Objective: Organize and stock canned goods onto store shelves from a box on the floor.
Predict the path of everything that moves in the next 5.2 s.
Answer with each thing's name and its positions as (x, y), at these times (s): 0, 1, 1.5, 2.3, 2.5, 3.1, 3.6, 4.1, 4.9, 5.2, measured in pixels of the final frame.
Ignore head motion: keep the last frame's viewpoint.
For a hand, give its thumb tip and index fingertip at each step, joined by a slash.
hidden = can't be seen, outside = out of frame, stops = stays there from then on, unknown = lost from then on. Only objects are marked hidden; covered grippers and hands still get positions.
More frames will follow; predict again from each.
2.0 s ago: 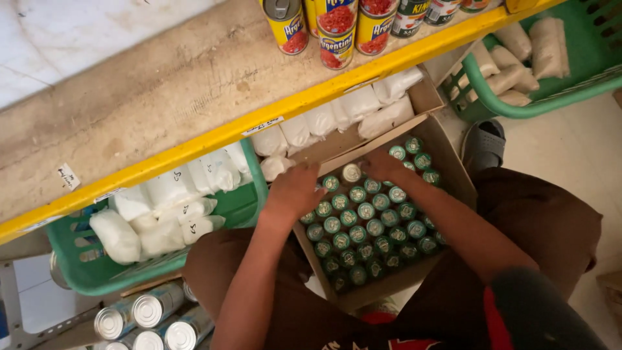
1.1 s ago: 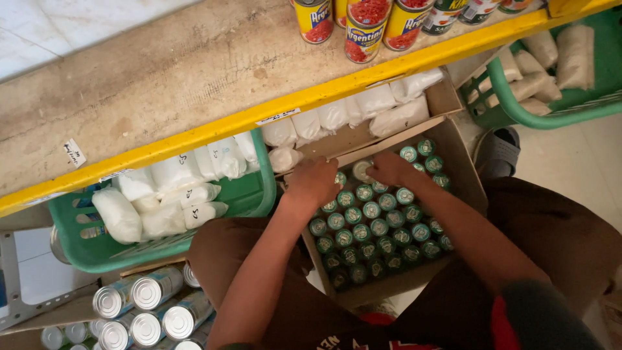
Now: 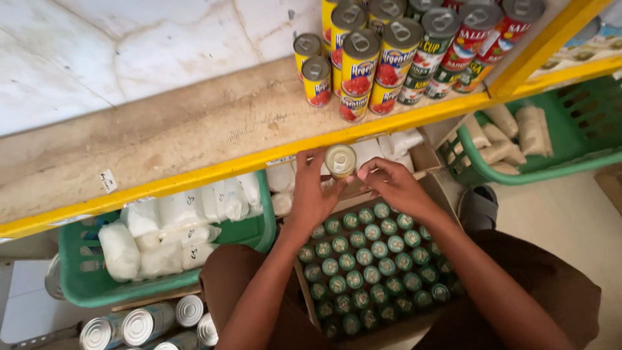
yellow Argentina can: (340, 161) (321, 116) (323, 108) (325, 107) (327, 106) (331, 108) stops
left hand: (349, 181)/(332, 146) (326, 130)/(307, 101) (326, 139)/(310, 117) (333, 145)/(312, 117) (333, 147)/(313, 117) (318, 158)/(314, 141) (323, 221)/(312, 207) (339, 225)/(329, 208) (331, 223)/(317, 208) (329, 228)/(315, 214)
right hand: (364, 177)/(359, 178) (333, 178)/(335, 127) (333, 176)/(332, 127) (336, 175)/(335, 124) (337, 177)/(335, 125) (359, 176)/(352, 147) (359, 241)/(350, 225) (350, 303)/(355, 297) (351, 304)/(355, 302) (350, 302)/(352, 303)

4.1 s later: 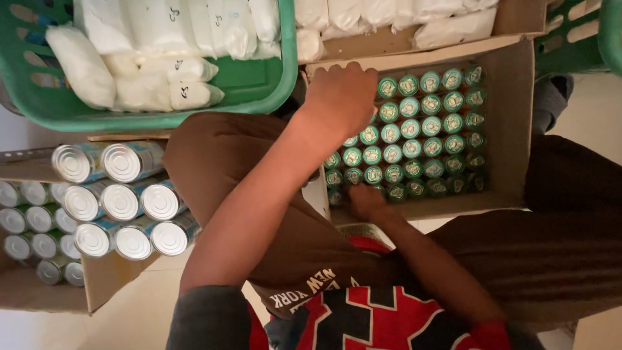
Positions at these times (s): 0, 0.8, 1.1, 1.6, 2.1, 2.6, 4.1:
green Mega sardines can: (336, 197) (336, 197) (336, 197) (342, 197) (363, 151) (393, 108) (438, 45)
left hand: (371, 112)/(364, 84) (362, 106)/(348, 79) (357, 112)/(343, 87) (346, 112)/(353, 109) (338, 174)/(348, 122) (371, 147)/(383, 96) (410, 107)/(421, 2)
right hand: (348, 204)/(355, 199) (349, 204)/(352, 203) (348, 202)/(350, 203) (355, 192)/(357, 191) (381, 145)/(381, 152) (437, 98)/(425, 118) (421, 81)/(436, 36)

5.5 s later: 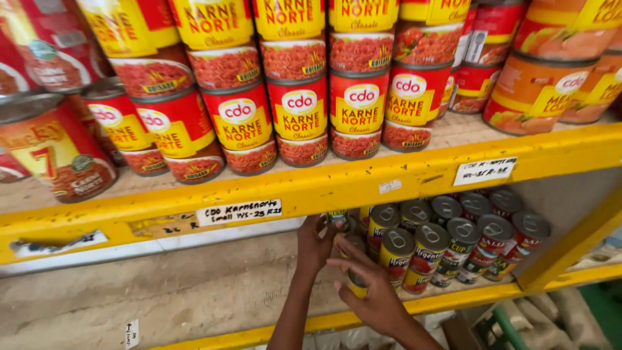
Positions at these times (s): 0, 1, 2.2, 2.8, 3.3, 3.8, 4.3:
green Mega sardines can: (337, 219) (347, 217) (347, 218) (348, 217) (347, 217) (348, 215) (351, 212)
left hand: (340, 221)/(330, 206) (353, 227)/(343, 208) (358, 226)/(343, 209) (358, 226)/(341, 209) (358, 225)/(342, 206) (359, 227)/(341, 205) (350, 231)/(325, 205)
right hand: (338, 285)/(328, 261) (334, 292)/(325, 284) (328, 305)/(320, 295) (325, 310)/(318, 301) (320, 319)/(314, 309) (325, 323)/(315, 312) (326, 332)/(315, 320)

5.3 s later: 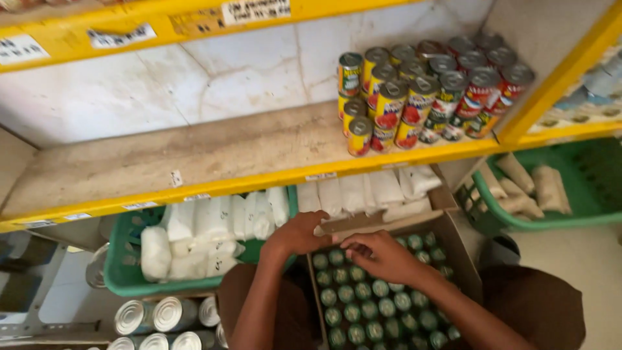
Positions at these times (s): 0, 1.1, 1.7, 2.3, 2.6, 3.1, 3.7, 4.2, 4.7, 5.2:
green Mega sardines can: hidden (337, 318) (337, 318) (338, 322) (343, 313) (358, 279) (366, 247) (362, 224) (378, 171) (361, 141)
left hand: (334, 239)/(326, 217) (353, 271)/(344, 255) (355, 273)/(347, 255) (351, 274)/(342, 257) (351, 271)/(343, 256) (361, 290)/(355, 264) (375, 268)/(368, 230) (370, 239)/(362, 205) (387, 189)/(376, 150) (359, 167)/(349, 130)
right hand: (350, 256)/(344, 247) (343, 318)/(344, 309) (343, 323)/(345, 318) (341, 322)/(346, 321) (353, 302)/(355, 306) (367, 266)/(367, 277) (383, 264)/(371, 229) (371, 244)/(368, 209) (379, 186)/(381, 159) (359, 159)/(380, 124)

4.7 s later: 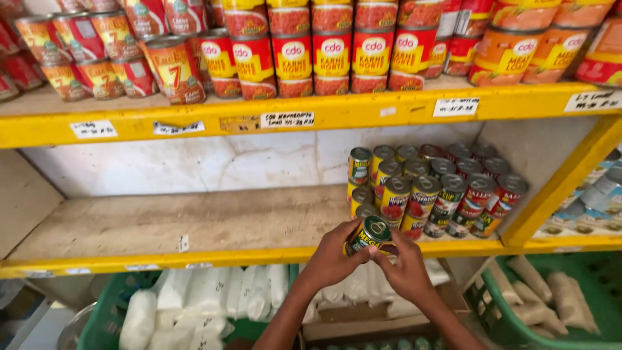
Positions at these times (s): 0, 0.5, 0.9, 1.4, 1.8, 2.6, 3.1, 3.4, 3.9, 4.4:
green Mega sardines can: (368, 236) (356, 212) (344, 186) (355, 174) (363, 175) stops
left hand: (374, 250)/(367, 219) (354, 232)/(348, 202) (348, 203)/(337, 183) (358, 189)/(347, 173) (363, 191)/(353, 172) (359, 197)/(352, 177) (359, 198)/(352, 183) stops
right hand: (369, 249)/(371, 227) (355, 227)/(373, 201) (351, 222)/(362, 197) (361, 216)/(363, 195) (368, 218)/(365, 206) (364, 228)/(366, 218) (362, 227)/(361, 211) (361, 225)/(368, 193) stops

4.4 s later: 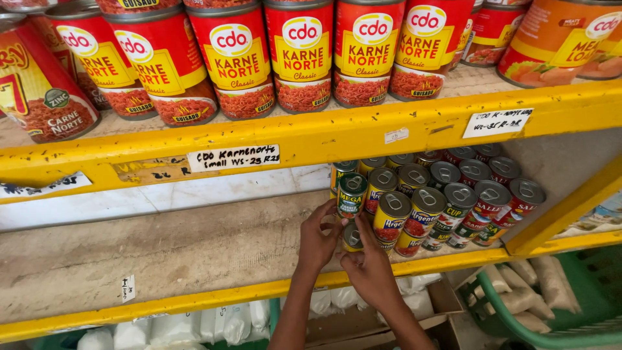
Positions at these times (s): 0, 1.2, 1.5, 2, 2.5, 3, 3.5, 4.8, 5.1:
left hand: (346, 222)/(338, 198) (315, 236)/(307, 211) (290, 271)/(292, 263) outside outside/(334, 343) outside/(340, 339) (331, 349)/(337, 338) outside/(371, 344) outside/(358, 330)
right hand: (347, 257)/(359, 212) (359, 280)/(361, 236) (371, 310)/(367, 273) outside outside outside outside (480, 304)/(463, 335) (481, 300)/(484, 340)

